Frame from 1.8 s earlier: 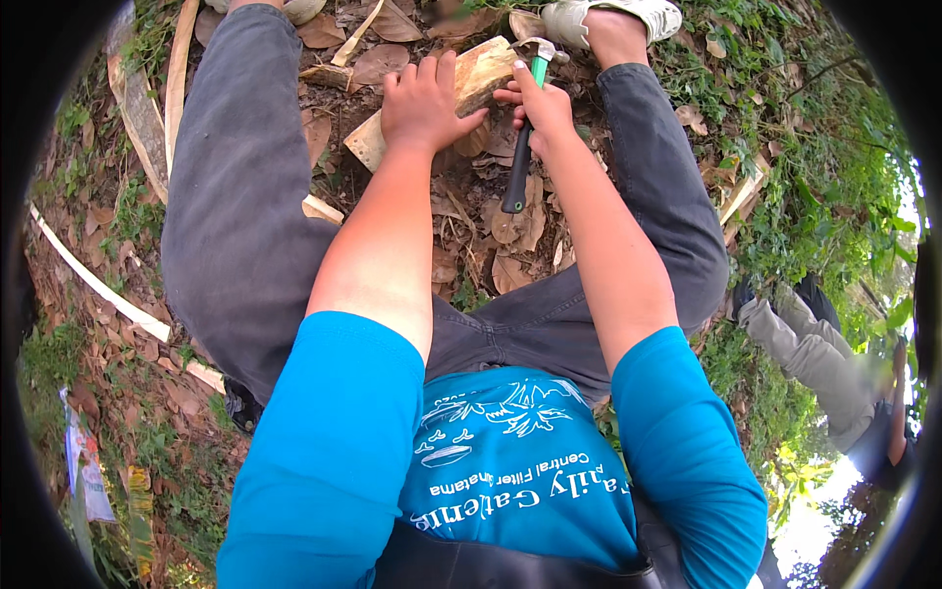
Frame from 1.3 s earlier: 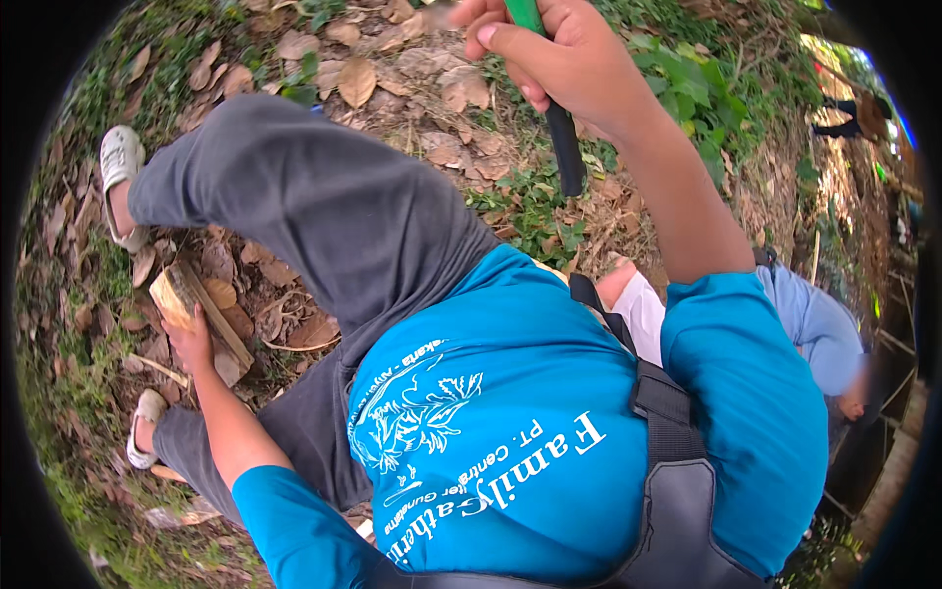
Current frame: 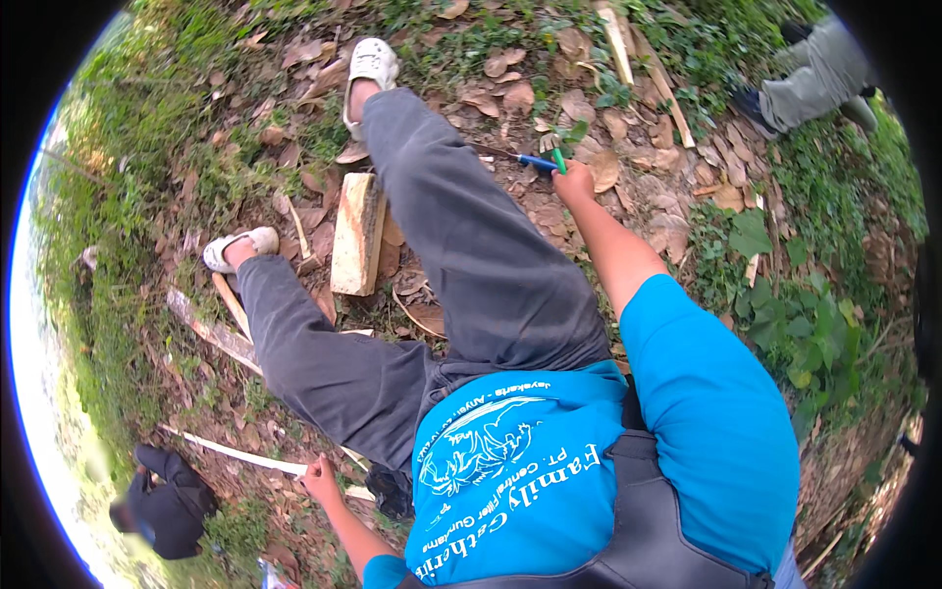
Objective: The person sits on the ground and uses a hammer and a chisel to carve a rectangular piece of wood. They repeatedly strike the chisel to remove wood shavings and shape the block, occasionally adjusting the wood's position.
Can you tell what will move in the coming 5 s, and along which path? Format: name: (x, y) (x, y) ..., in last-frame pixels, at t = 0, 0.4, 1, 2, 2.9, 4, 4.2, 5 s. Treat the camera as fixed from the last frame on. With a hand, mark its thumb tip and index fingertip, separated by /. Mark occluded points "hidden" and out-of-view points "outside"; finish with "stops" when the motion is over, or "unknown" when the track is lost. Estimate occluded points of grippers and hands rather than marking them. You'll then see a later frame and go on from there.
claw hammer with green and black handle: (564, 175) (584, 174) (656, 172) (486, 212) (473, 233) (470, 243) stops
blue-handled chisel: (520, 158) (539, 148) (595, 121) (443, 245) (436, 243) (434, 256) (429, 262) (431, 263)
rectangular wood block: (358, 233) (358, 233) (369, 246) (372, 244) (367, 262) (351, 265) stops
left hand: (319, 452)/(325, 462) (323, 305)/(306, 291) (370, 288)/(337, 255) (380, 267)/(349, 255) (371, 247)/(332, 239) (346, 264)/(318, 239) (344, 256)/(307, 246) (345, 264)/(313, 246)
right hand: (552, 171)/(555, 162) (569, 184)/(574, 180) (618, 132)/(617, 103) (427, 190)/(434, 156) (430, 208)/(446, 199) (428, 221)/(441, 214) (422, 228)/(436, 219) (424, 233)/(439, 223)

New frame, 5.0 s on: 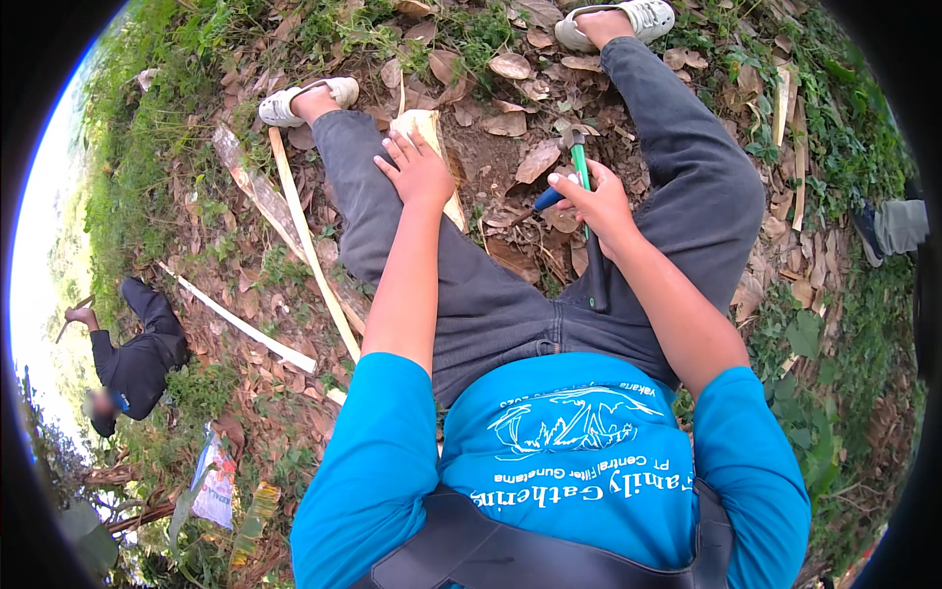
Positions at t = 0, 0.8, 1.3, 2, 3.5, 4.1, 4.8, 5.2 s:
claw hammer with green and black handle: (589, 212) (579, 209) (577, 210) (524, 135) (525, 161) (564, 193) (572, 192) (564, 194)
blue-handled chisel: (536, 208) (395, 112) (405, 112) (422, 112) (427, 129) (365, 135) (437, 118) (356, 141)
left hand: (432, 167)/(405, 135) (406, 107)/(399, 99) (415, 108)/(409, 103) (437, 110)/(429, 102) (441, 119)/(435, 114) (371, 130)/(352, 134) (447, 120)/(442, 104) (373, 125)/(361, 124)
right hand: (552, 176)/(566, 172) (550, 161)/(551, 158) (546, 163)/(549, 164) (490, 99)/(471, 74) (479, 136)/(472, 116) (533, 158)/(526, 145) (544, 149)/(542, 150) (537, 150)/(533, 147)

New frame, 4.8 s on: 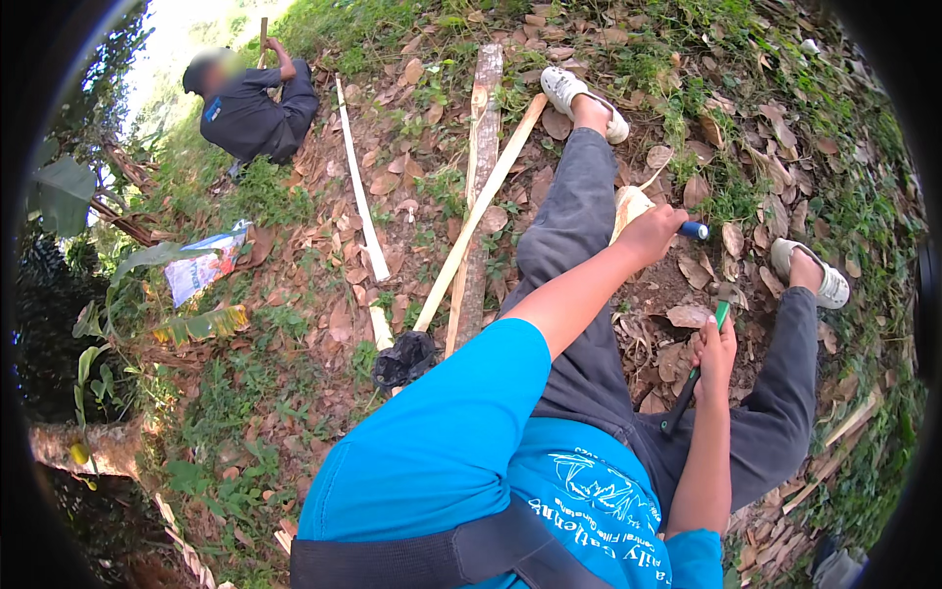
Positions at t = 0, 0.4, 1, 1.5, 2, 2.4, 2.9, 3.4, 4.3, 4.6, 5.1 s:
claw hammer with green and black handle: (701, 359) (696, 356) (692, 363) (683, 360) (656, 188) (647, 176) (621, 142) (686, 199) (699, 362) (697, 362) (691, 359)
blue-handled chisel: (670, 225) (606, 178) (617, 199) (620, 195) (616, 192) (626, 197) (622, 200) (635, 208) (698, 245) (684, 272) (615, 200)
left hand: (674, 234)/(682, 220) (627, 182)/(621, 171) (626, 203)/(622, 192) (629, 202)/(623, 188) (625, 201)/(622, 188) (636, 206)/(629, 184) (634, 205)/(628, 192) (642, 213)/(638, 200) (691, 252)/(700, 239) (690, 276)/(696, 269) (622, 203)/(620, 191)
right hand: (712, 317)/(709, 316) (709, 313)/(707, 308) (700, 321)/(698, 323) (689, 318)/(687, 320) (628, 151)/(624, 134) (618, 155)/(616, 145) (597, 146)/(609, 149) (654, 184)/(662, 183) (722, 322)/(716, 312) (720, 325)/(715, 314) (713, 320)/(707, 310)

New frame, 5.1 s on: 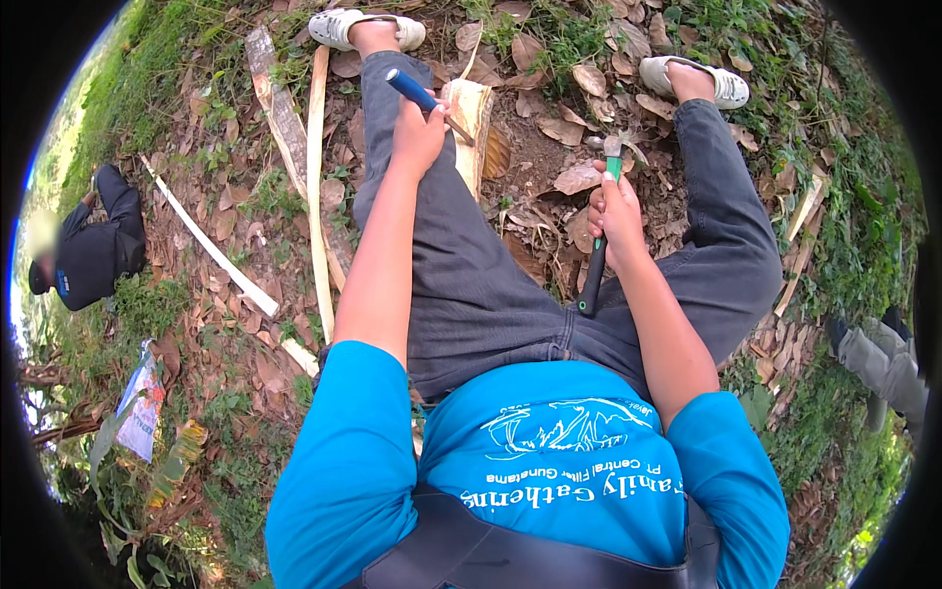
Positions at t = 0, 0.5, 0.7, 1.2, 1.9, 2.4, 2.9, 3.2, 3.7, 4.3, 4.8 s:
claw hammer with green and black handle: (602, 224) (594, 223) (572, 161) (523, 78) (631, 113) (657, 205) (652, 213) (656, 209) (668, 214) (651, 216) (644, 213)
blue-handled chisel: (434, 106) (449, 107) (458, 102) (459, 111) (479, 113) (510, 112) (423, 103) (470, 101) (557, 106) (408, 98) (387, 81)
left hand: (443, 105)/(435, 94) (459, 107)/(447, 95) (466, 105)/(455, 92) (470, 113)/(463, 100) (487, 119)/(480, 104) (511, 121)/(507, 104) (437, 99)/(400, 90) (481, 105)/(471, 89) (536, 121)/(537, 101) (429, 100)/(419, 92) (400, 73)/(377, 65)
right hand: (606, 174)/(593, 166) (589, 172)/(577, 167) (542, 118)/(534, 97) (438, 40)/(432, 33) (597, 67)/(582, 47) (657, 156)/(649, 142) (653, 168)/(644, 151) (659, 164)/(648, 148) (664, 166)/(655, 149) (657, 170)/(650, 152) (647, 168)/(640, 153)

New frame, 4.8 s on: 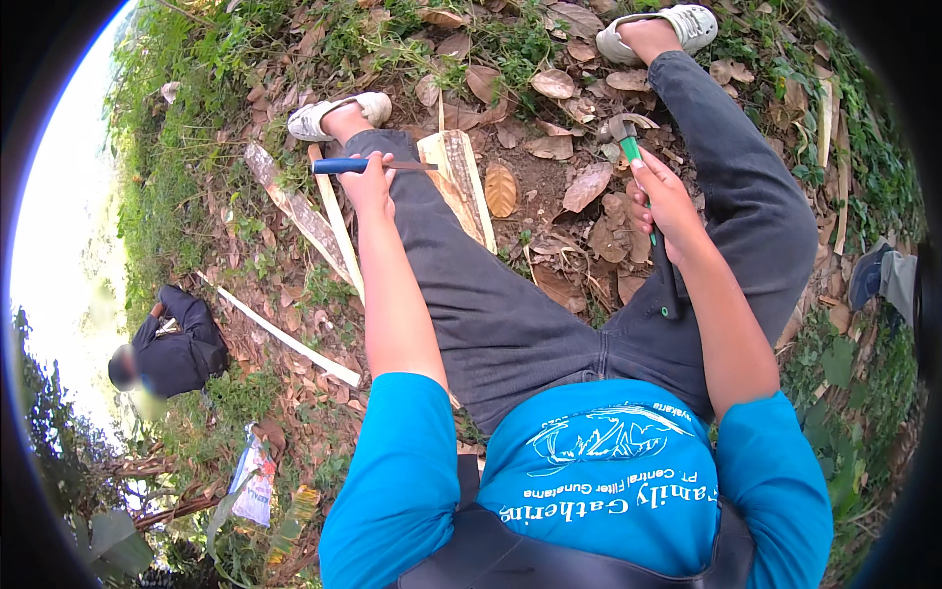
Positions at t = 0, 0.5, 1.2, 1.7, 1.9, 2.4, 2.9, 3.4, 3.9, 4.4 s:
claw hammer with green and black handle: (649, 211) (635, 213) (637, 217) (628, 220) (629, 225) (634, 222) (574, 180) (588, 207) (628, 249) (619, 243)
blue-handled chisel: (374, 165) (396, 167) (464, 134) (396, 168) (405, 163) (498, 144) (490, 157) (439, 168) (433, 166) (438, 159)
left hand: (381, 155)/(359, 154) (406, 155)/(386, 157) (470, 135)/(457, 122) (367, 152)/(385, 157) (386, 148)/(394, 153) (511, 130)/(497, 132) (502, 146)/(488, 141) (444, 159)/(438, 160) (436, 155)/(420, 150) (446, 151)/(432, 147)
right hand: (634, 163)/(626, 146) (613, 171)/(607, 156) (615, 173)/(606, 157) (605, 176)/(596, 158) (605, 180)/(596, 162) (602, 182)/(592, 155) (536, 149)/(524, 122) (552, 170)/(539, 139) (603, 206)/(594, 180) (597, 197)/(592, 191)

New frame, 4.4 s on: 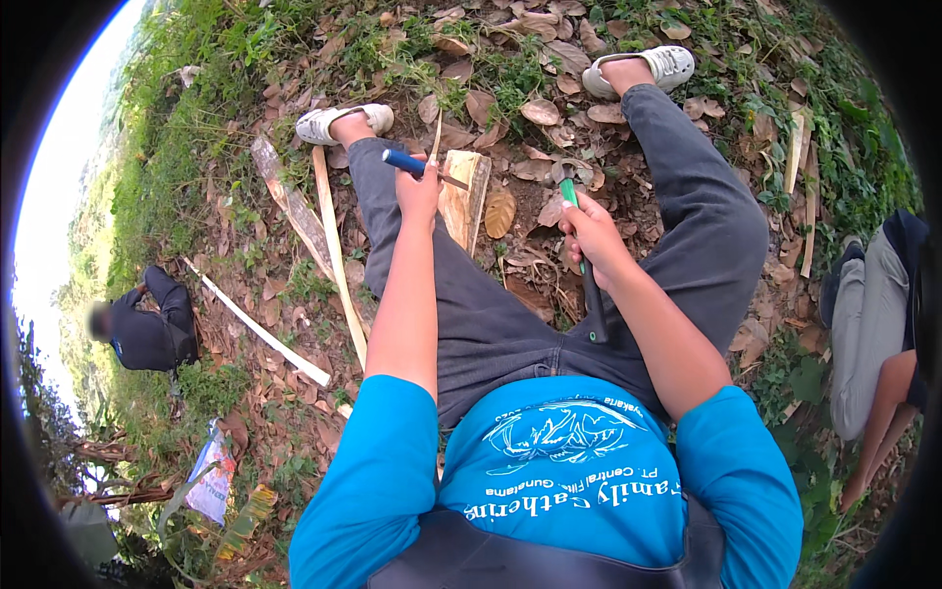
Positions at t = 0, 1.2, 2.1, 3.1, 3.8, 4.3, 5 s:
claw hammer with green and black handle: (581, 247) (571, 254) (590, 250) (573, 258) (583, 260) (560, 249) (368, 103)
blue-handled chisel: (427, 169) (414, 190) (506, 196) (416, 175) (457, 147) (426, 174) (428, 166)
left hand: (435, 163)/(423, 158) (380, 171)/(389, 178) (531, 193)/(527, 184) (390, 149)/(400, 167) (459, 130)/(459, 143) (413, 155)/(418, 167) (423, 149)/(433, 159)
right hand: (563, 205)/(559, 201) (563, 205)/(558, 198) (580, 195)/(572, 182) (561, 208)/(553, 198) (569, 205)/(564, 194) (540, 206)/(534, 201) (345, 123)/(339, 123)

